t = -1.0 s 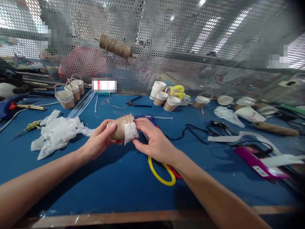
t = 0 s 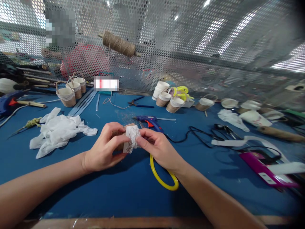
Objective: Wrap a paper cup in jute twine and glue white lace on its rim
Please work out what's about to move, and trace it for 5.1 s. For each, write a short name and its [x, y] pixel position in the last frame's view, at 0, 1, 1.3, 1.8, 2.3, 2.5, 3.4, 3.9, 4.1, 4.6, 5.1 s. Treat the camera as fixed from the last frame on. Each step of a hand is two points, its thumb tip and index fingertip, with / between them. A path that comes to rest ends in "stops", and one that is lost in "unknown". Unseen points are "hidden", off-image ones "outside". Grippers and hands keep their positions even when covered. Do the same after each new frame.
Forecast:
twine-wrapped paper cup: [127, 135] [120, 142] [120, 142] [119, 144] [119, 145] [118, 147] [124, 138] [125, 139] [126, 140] [127, 143] [128, 145]
white lace strip: [132, 137] [125, 134] [124, 133] [124, 138] [124, 141] [124, 142] [132, 132] [132, 134] [133, 135] [134, 140] [136, 142]
left hand: [124, 147]/[131, 141] [117, 124]/[113, 125] [117, 122]/[114, 124] [120, 125]/[116, 127] [123, 127]/[117, 129] [123, 129]/[117, 131] [131, 143]/[129, 138] [131, 149]/[127, 135] [132, 151]/[125, 132] [134, 157]/[124, 130] [133, 158]/[124, 131]
right hand: [135, 138]/[134, 141] [132, 149]/[134, 150] [132, 149]/[136, 152] [131, 154]/[136, 157] [130, 156]/[135, 159] [130, 157]/[135, 161] [137, 140]/[135, 135] [139, 136]/[140, 126] [140, 136]/[142, 124] [139, 136]/[140, 125] [139, 134]/[139, 125]

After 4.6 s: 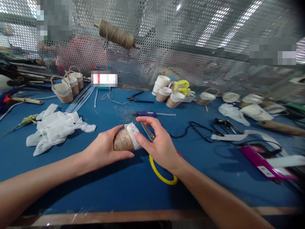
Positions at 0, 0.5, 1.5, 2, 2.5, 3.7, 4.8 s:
twine-wrapped paper cup: [126, 139] [127, 141] [126, 139] [124, 136] [124, 134] stops
white lace strip: [133, 135] [135, 137] [133, 131] [132, 128] [131, 131] [133, 131] [133, 137]
left hand: [133, 153]/[123, 126] [132, 154]/[123, 126] [127, 130]/[131, 142] [122, 124]/[131, 139] [131, 149]/[124, 124] [126, 146]/[125, 124] [132, 143]/[123, 123]
right hand: [138, 132]/[139, 120] [138, 130]/[138, 121] [141, 129]/[140, 120] [140, 129]/[139, 121] [136, 136]/[137, 132] [137, 134]/[138, 134] [134, 138]/[136, 141]

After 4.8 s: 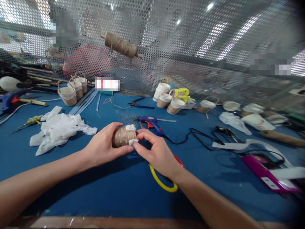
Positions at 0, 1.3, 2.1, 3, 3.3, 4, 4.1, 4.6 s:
white lace strip: [133, 141] [134, 150] [131, 143] [131, 148] [130, 146] stops
blue hot glue gun: [152, 122] [152, 121] [171, 116] [167, 127] [169, 129] stops
left hand: [132, 147]/[123, 126] [129, 149]/[123, 130] [127, 140]/[122, 126] [125, 147]/[127, 131] stops
right hand: [134, 142]/[136, 145] [151, 123]/[153, 123] [163, 125]/[158, 124] [158, 138]/[156, 141] [159, 139]/[159, 143] [159, 139]/[162, 145] [159, 139]/[165, 149] [158, 139]/[171, 153]

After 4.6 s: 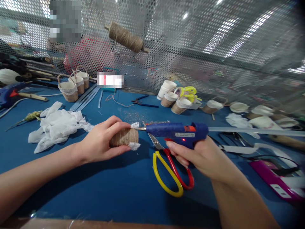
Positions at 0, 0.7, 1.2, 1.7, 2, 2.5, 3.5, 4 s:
twine-wrapped paper cup: [125, 138] [125, 138] [123, 134] [124, 136] [124, 134] [122, 132] [123, 133] [124, 138]
right hand: [165, 141]/[178, 156] [165, 141]/[173, 154] [165, 142]/[172, 156] [163, 140]/[167, 151] [165, 142]/[171, 154] [167, 145]/[178, 157] [167, 146]/[168, 153] [167, 142]/[170, 153]

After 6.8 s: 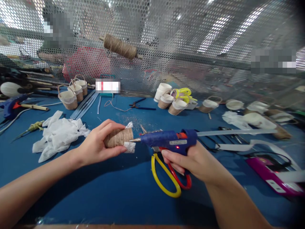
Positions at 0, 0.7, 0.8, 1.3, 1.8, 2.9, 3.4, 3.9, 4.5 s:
twine-wrapped paper cup: [120, 138] [120, 141] [122, 144] [120, 139] [122, 144] [120, 139] [122, 143] [124, 148] [127, 151]
white lace strip: [130, 147] [131, 151] [133, 153] [130, 148] [133, 154] [130, 148] [131, 152] [135, 158] [137, 164]
blue hot glue gun: [173, 141] [174, 139] [174, 136] [172, 140] [174, 136] [172, 137] [172, 118] [162, 125] [163, 129]
left hand: [124, 147]/[126, 129] [126, 151]/[128, 132] [126, 153]/[128, 133] [125, 148]/[126, 131] [126, 154]/[128, 134] [125, 149]/[126, 130] [126, 152]/[128, 133] [127, 158]/[131, 138] [130, 163]/[131, 138]
right hand: [160, 152]/[167, 162] [161, 148]/[167, 158] [161, 146]/[167, 157] [160, 152]/[165, 159] [161, 145]/[166, 155] [161, 148]/[163, 157] [166, 121]/[169, 128] [162, 124]/[164, 127] [164, 143]/[135, 139]

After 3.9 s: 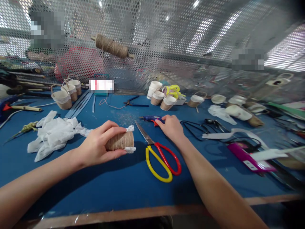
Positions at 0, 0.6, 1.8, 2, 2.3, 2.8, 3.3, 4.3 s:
twine-wrapped paper cup: [120, 141] [122, 144] [123, 146] [121, 144] [121, 144] [122, 146] [125, 150] [126, 153]
white lace strip: [130, 149] [132, 154] [133, 157] [131, 152] [130, 146] [129, 146] [133, 151] [134, 155]
left hand: [123, 150]/[126, 132] [126, 154]/[126, 132] [126, 159]/[125, 132] [127, 150]/[123, 131] [127, 140]/[122, 132] [124, 136]/[121, 132] [128, 143]/[124, 135] [127, 146]/[125, 137]
right hand: [155, 119]/[156, 122] [155, 132]/[129, 132] [154, 144]/[128, 141] [145, 146]/[134, 131] [134, 152]/[131, 137] [134, 146]/[134, 150] [138, 142]/[138, 145] [135, 142]/[138, 145]

